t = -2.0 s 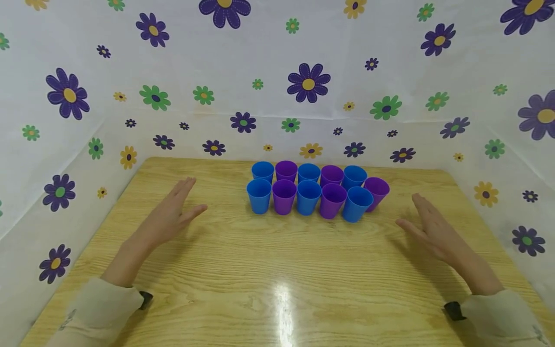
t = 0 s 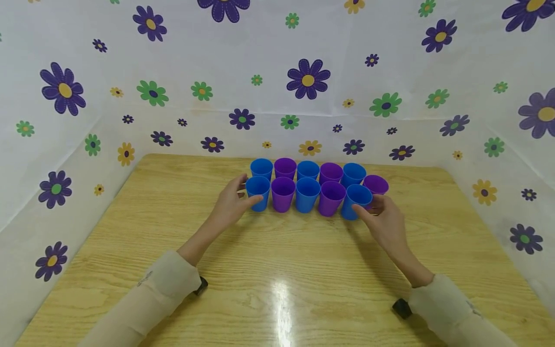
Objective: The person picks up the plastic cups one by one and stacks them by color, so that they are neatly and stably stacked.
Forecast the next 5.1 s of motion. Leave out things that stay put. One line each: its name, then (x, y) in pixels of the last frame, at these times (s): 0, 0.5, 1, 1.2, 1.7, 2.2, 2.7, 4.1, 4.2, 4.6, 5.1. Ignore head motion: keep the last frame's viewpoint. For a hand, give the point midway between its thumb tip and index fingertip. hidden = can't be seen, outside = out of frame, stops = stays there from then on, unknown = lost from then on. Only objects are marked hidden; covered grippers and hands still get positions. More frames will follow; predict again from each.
blue plastic cup: (258, 194) (258, 193) (254, 197) (250, 201) (243, 210) (239, 214) stops
blue plastic cup: (356, 201) (356, 202) (355, 203) (355, 203) (356, 205) (364, 211) (363, 210) (289, 198) (284, 197) (267, 191) (252, 188)
left hand: (257, 184) (260, 184) (257, 188) (254, 192) (247, 201) (242, 205) stops
right hand: (360, 202) (358, 201) (355, 201) (356, 200) (356, 200) (364, 203) (362, 201) (287, 192) (283, 191) (267, 184) (251, 181)

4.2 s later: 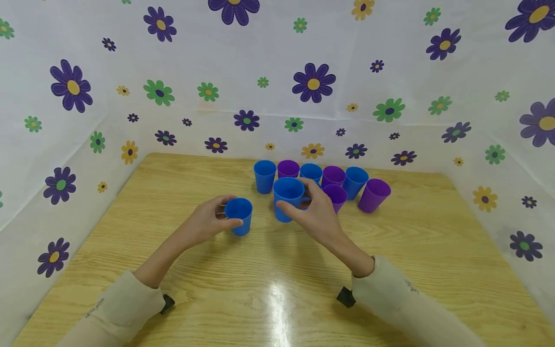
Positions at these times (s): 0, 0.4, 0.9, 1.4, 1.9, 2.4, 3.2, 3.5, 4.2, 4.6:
blue plastic cup: (288, 199) (271, 192) (256, 188) (241, 192) (240, 197) (239, 208) stops
right hand: (287, 192) (271, 185) (256, 182) (243, 185) (240, 188) (244, 193) (279, 184) (311, 176) (359, 168) (370, 166)

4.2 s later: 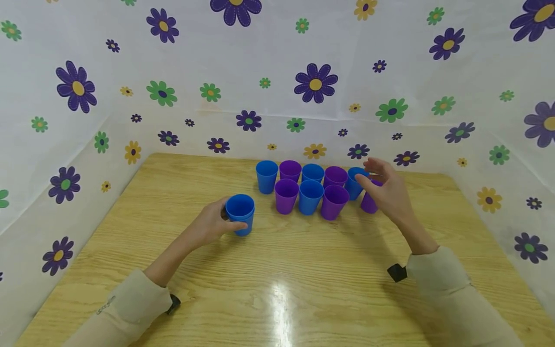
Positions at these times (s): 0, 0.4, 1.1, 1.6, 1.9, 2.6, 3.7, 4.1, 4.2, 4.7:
blue plastic cup: (355, 182) (355, 182) (355, 182) (355, 182) (357, 182) (357, 182) (365, 165) (370, 164) (371, 165) (374, 172)
right hand: (361, 169) (372, 167) (368, 169) (360, 175) (359, 178) (358, 179) (369, 160) (373, 158) (374, 159) (376, 165)

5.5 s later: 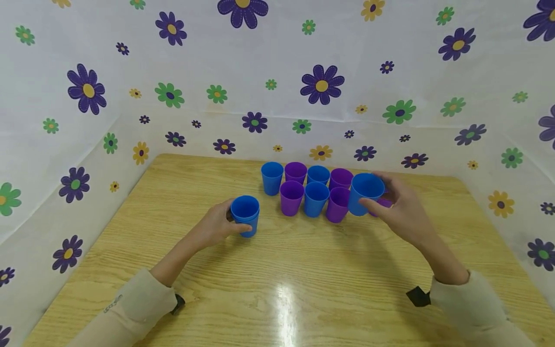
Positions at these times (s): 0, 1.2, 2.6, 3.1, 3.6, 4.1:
blue plastic cup: (365, 194) (291, 199) (247, 184) (243, 189) (245, 204) (245, 204)
right hand: (364, 187) (292, 192) (249, 175) (246, 180) (249, 187) (269, 186)

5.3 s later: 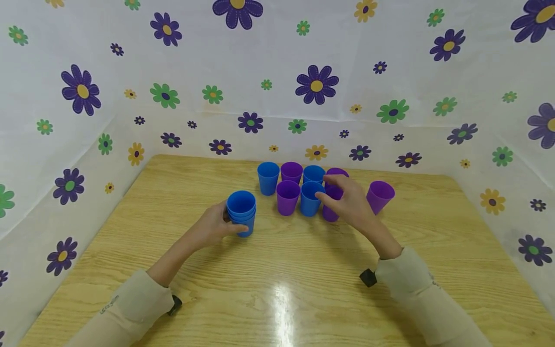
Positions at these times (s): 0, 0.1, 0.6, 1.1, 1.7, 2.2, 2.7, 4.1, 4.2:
blue plastic cup: (310, 199) (310, 199) (312, 197) (311, 198) (312, 202) (312, 206) (313, 210) (304, 218) (301, 217)
right hand: (321, 186) (320, 187) (317, 190) (315, 192) (313, 194) (313, 199) (313, 205) (304, 209) (301, 209)

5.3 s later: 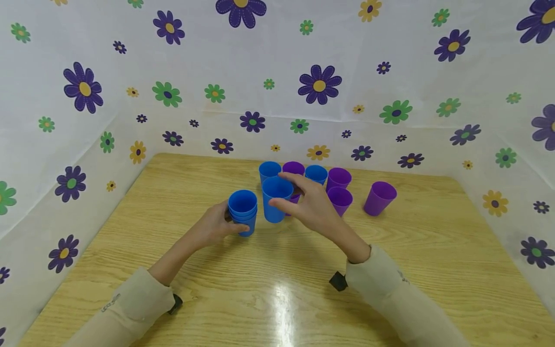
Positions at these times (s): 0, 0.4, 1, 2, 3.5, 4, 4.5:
blue plastic cup: (277, 199) (270, 189) (247, 182) (243, 187) (243, 196) stops
right hand: (277, 189) (270, 178) (249, 170) (243, 177) (305, 169) (315, 167) (316, 168)

